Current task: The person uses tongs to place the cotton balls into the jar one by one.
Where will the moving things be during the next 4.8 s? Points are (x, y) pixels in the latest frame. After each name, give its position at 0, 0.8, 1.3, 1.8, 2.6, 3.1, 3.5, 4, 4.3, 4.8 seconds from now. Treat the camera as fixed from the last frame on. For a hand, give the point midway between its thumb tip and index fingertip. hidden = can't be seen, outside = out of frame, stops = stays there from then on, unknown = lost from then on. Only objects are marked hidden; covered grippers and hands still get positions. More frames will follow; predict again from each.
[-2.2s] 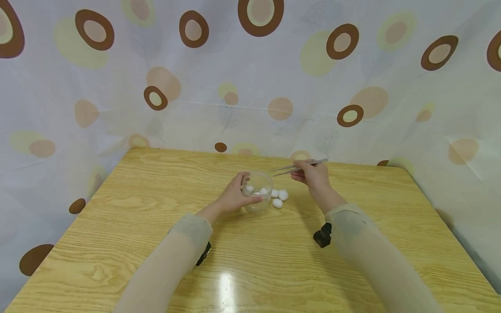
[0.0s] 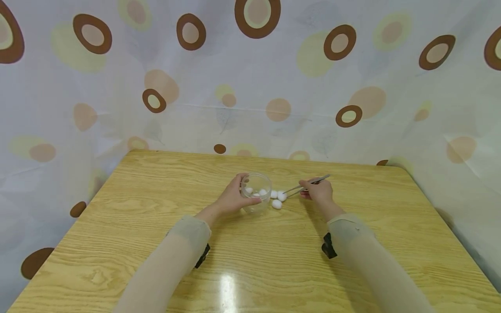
metal tongs: (305, 185) (308, 186) (312, 186) (314, 186) (318, 181) (321, 176) (318, 173) (311, 169) (305, 168) (297, 167)
white cotton ball: (282, 197) (283, 197) (286, 196) (286, 194) (291, 187) (291, 181) (288, 178) (281, 175) (275, 175) (267, 174)
right hand: (306, 181) (309, 182) (314, 181) (315, 181) (321, 176) (320, 171) (319, 167) (312, 164) (305, 163) (298, 163)

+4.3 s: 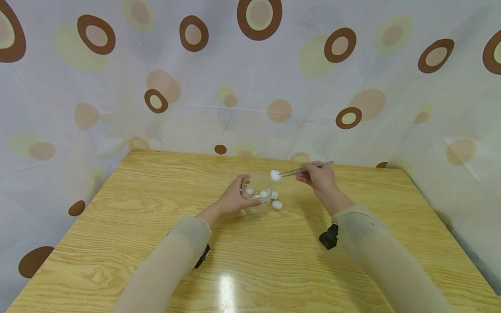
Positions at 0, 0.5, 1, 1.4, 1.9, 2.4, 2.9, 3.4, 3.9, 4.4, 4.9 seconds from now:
metal tongs: (305, 169) (298, 168) (292, 168) (290, 168) (290, 169) (296, 169) (304, 174) (310, 181) (305, 188) (302, 191) (299, 191)
white cotton ball: (276, 175) (267, 175) (263, 176) (261, 177) hidden hidden hidden hidden hidden hidden hidden
right hand: (305, 164) (299, 164) (294, 163) (291, 164) (291, 164) (297, 165) (304, 168) (310, 176) (306, 183) (302, 185) (299, 187)

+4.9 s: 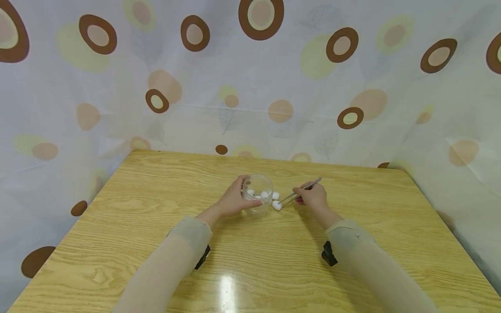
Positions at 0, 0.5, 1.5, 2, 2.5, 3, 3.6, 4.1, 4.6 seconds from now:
metal tongs: (301, 191) (303, 194) (311, 189) (317, 184) (319, 179) (314, 175) (306, 172) (296, 171) (293, 173)
white cotton ball: (277, 205) (277, 204) (283, 196) (288, 189) (290, 182) (284, 179) (275, 176) (266, 177) (259, 194)
right hand: (300, 188) (304, 189) (312, 184) (318, 180) (320, 173) (316, 170) (307, 166) (297, 166) (297, 168)

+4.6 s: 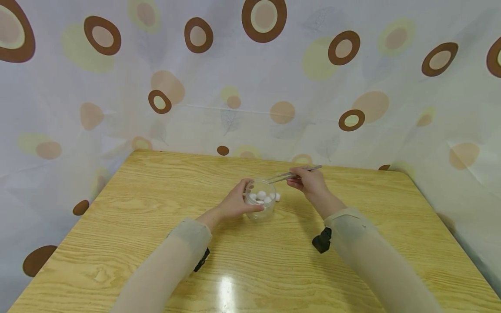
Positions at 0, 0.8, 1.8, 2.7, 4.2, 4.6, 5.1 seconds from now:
metal tongs: (294, 174) (306, 177) (301, 187) (302, 189) (318, 182) (322, 176) (319, 172)
white cotton ball: (277, 197) (277, 197) (277, 197) (278, 198) (288, 186) (292, 180) (288, 175)
right hand: (298, 170) (305, 171) (301, 182) (303, 184) (318, 177) (322, 172) (319, 165)

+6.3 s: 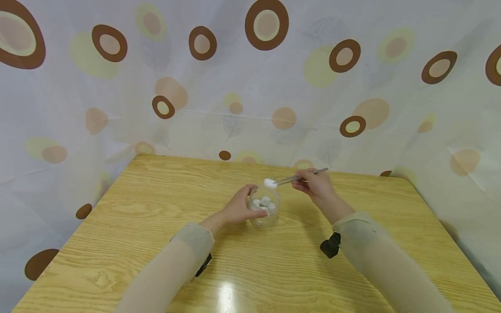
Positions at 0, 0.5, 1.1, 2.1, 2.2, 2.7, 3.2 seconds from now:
metal tongs: (301, 177) (299, 177) (304, 176) (314, 183) (314, 183) (311, 195) (305, 212)
white cotton ball: (270, 183) (265, 201) stops
right hand: (302, 172) (300, 172) (303, 171) (312, 177) (313, 178) (311, 189) (306, 206)

